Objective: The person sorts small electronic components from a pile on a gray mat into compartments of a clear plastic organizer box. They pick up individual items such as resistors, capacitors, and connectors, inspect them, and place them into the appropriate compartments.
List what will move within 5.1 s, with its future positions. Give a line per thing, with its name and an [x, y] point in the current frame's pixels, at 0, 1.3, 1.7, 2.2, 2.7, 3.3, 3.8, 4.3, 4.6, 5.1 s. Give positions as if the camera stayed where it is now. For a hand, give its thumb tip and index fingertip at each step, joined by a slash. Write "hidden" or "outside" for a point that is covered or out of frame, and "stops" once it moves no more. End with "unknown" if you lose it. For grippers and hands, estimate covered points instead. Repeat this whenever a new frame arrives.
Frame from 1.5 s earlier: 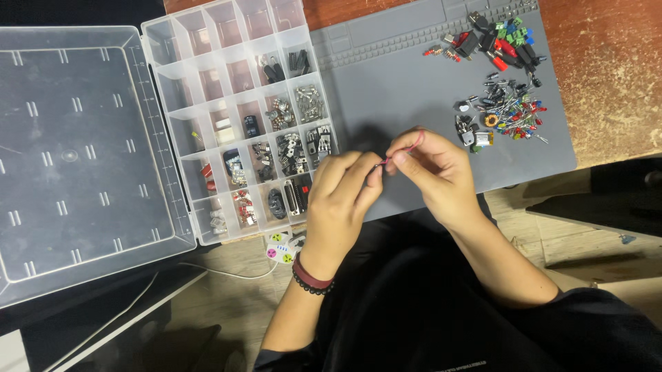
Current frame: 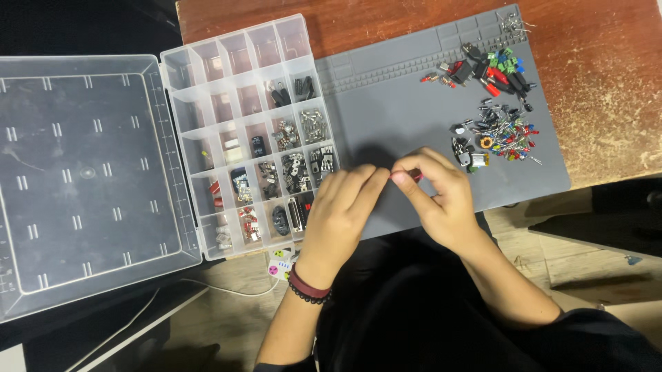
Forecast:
small black component with red and black wires: [393, 174] [378, 180] [381, 175] [373, 166] [371, 166] [367, 159] [390, 177] [372, 170] [375, 179] [377, 181]
left hand: [380, 186]/[388, 172] [376, 182]/[380, 175] [376, 179]/[379, 172] [365, 167]/[369, 158] [362, 167]/[367, 159] [357, 161]/[360, 159] [376, 183]/[386, 172] [361, 176]/[366, 166] [367, 182]/[374, 175] [369, 186]/[376, 180]
right hand: [397, 170]/[394, 178] [392, 178]/[388, 176] [386, 172]/[383, 171] [394, 157]/[382, 158] [380, 163]/[373, 162] [394, 165]/[390, 142] [393, 157]/[393, 173] [400, 172]/[412, 135] [388, 179]/[396, 154] [394, 171]/[397, 163]

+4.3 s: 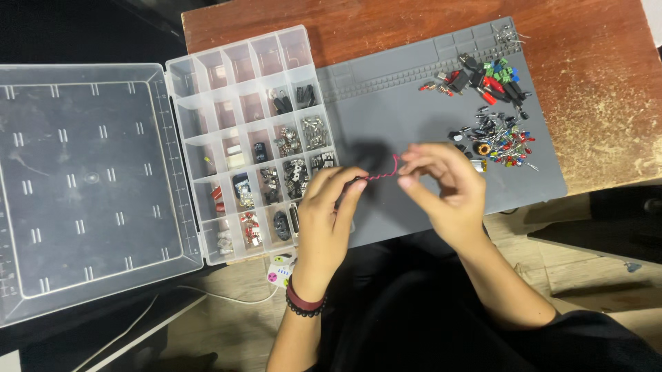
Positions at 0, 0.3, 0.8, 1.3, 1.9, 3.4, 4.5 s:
left hand: [362, 183]/[367, 173] [368, 190]/[374, 183] [370, 193]/[377, 188] [370, 193]/[376, 181] [359, 179]/[363, 165] [366, 182]/[363, 170] [364, 185]/[368, 166]
right hand: [400, 180]/[411, 144] [388, 187]/[396, 162] [394, 179]/[397, 171] [396, 180]/[397, 180] [380, 189]/[396, 157] [392, 177]/[410, 164] [401, 180]/[389, 184]

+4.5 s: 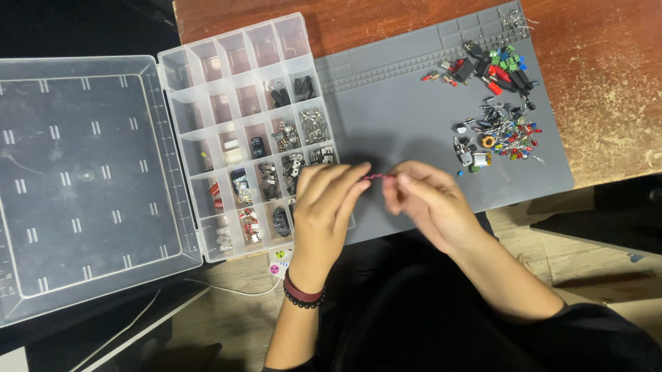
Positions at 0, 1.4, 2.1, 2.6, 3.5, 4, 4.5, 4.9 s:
small black component with red and black wires: [373, 177] [368, 173] [374, 189] [377, 199] [377, 200] [365, 192] [370, 186] [374, 185]
left hand: [363, 182]/[367, 163] [360, 178]/[367, 158] [375, 194]/[375, 171] [378, 207]/[375, 186] [377, 201]/[377, 184] [364, 191]/[359, 177] [369, 190]/[365, 172] [374, 191]/[376, 177]
right hand: [401, 176]/[389, 180] [376, 180]/[380, 155] [385, 181]/[383, 181] [385, 193]/[388, 191] [383, 198]/[381, 181] [387, 186]/[372, 181] [381, 187]/[383, 173] [387, 182]/[386, 187]

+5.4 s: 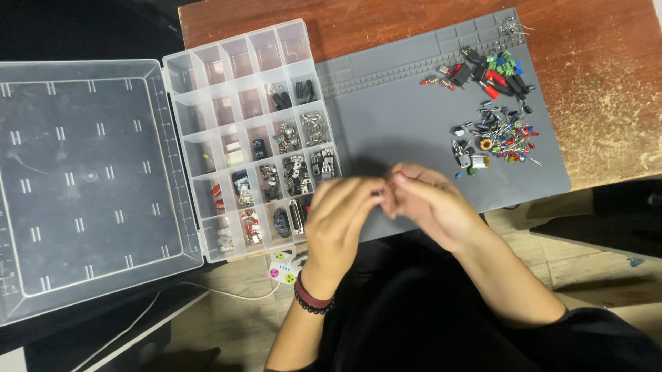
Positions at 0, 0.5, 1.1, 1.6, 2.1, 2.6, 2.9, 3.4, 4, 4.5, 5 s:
small black component with red and black wires: [381, 190] [369, 178] [386, 185] [371, 181] [375, 187] [373, 186] [371, 186] [384, 196] [385, 192] [388, 199] [378, 192]
left hand: [382, 194]/[384, 180] [368, 184]/[363, 169] [380, 196]/[383, 182] [368, 188]/[364, 169] [373, 192]/[375, 175] [374, 191]/[374, 173] [373, 191]/[373, 173] [381, 202]/[385, 188] [381, 198]/[384, 182] [385, 206]/[392, 195] [381, 196]/[380, 179]
right hand: [398, 175]/[389, 188] [384, 182]/[384, 174] [395, 177]/[389, 185] [388, 187]/[388, 169] [395, 186]/[387, 180] [379, 189]/[384, 185] [386, 189]/[383, 190] [385, 196]/[389, 192] [389, 187]/[390, 190] [395, 190]/[389, 197] [387, 188]/[386, 181]

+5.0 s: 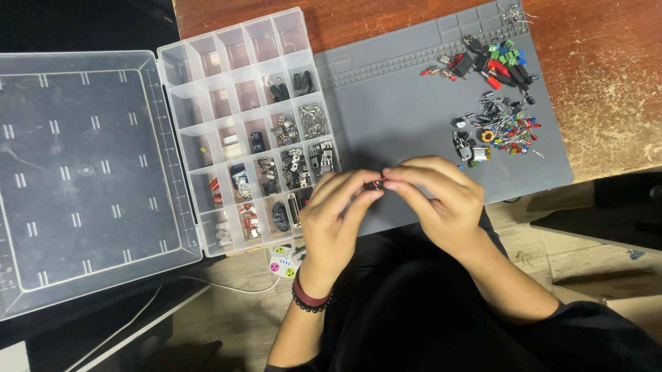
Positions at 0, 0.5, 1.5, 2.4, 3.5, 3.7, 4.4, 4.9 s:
small black component with red and black wires: [375, 185] [386, 189] [382, 186] [364, 191] [382, 199] [384, 198] [318, 197] [326, 196]
left hand: [379, 189]/[377, 171] [387, 191]/[387, 179] [385, 190]/[385, 176] [367, 198]/[360, 182] [375, 217]/[383, 206] [381, 208]/[384, 198] [330, 194]/[320, 182] [322, 201]/[338, 188]
right hand: [385, 181]/[384, 173] [397, 182]/[392, 192] [394, 178]/[387, 180] [376, 190]/[374, 184] [388, 194]/[378, 200] [391, 193]/[384, 195] [408, 190]/[420, 168] [456, 160]/[463, 146]

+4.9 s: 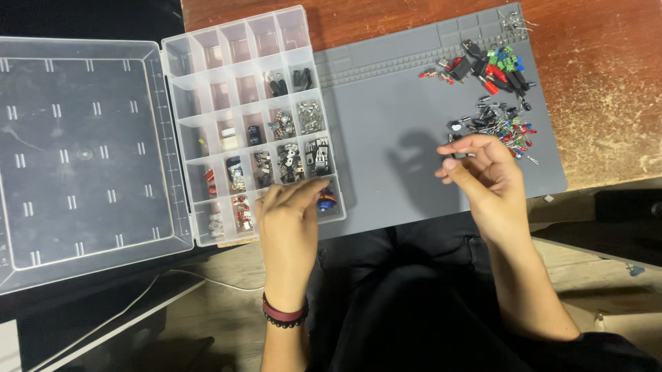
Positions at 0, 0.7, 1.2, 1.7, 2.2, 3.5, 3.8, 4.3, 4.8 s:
small metal and black switch: [458, 156] [458, 156] [454, 147] [419, 147] [387, 166] [383, 182] [374, 186] [371, 186] [367, 190]
left hand: [313, 195]/[329, 183] [334, 198]/[327, 181] [328, 195]/[320, 184] [332, 188]/[322, 181] [337, 186]/[340, 170] [374, 190]/[371, 170] [368, 189]/[367, 182] [363, 186]/[366, 183] [360, 190]/[365, 186]
right hand: [447, 161]/[455, 148] [458, 164]/[470, 150] [446, 149]/[453, 140] [423, 150]/[420, 145] [389, 168]/[386, 154] [394, 180]/[396, 167] [380, 186]/[380, 175] [377, 186]/[369, 179] [373, 191]/[366, 185]

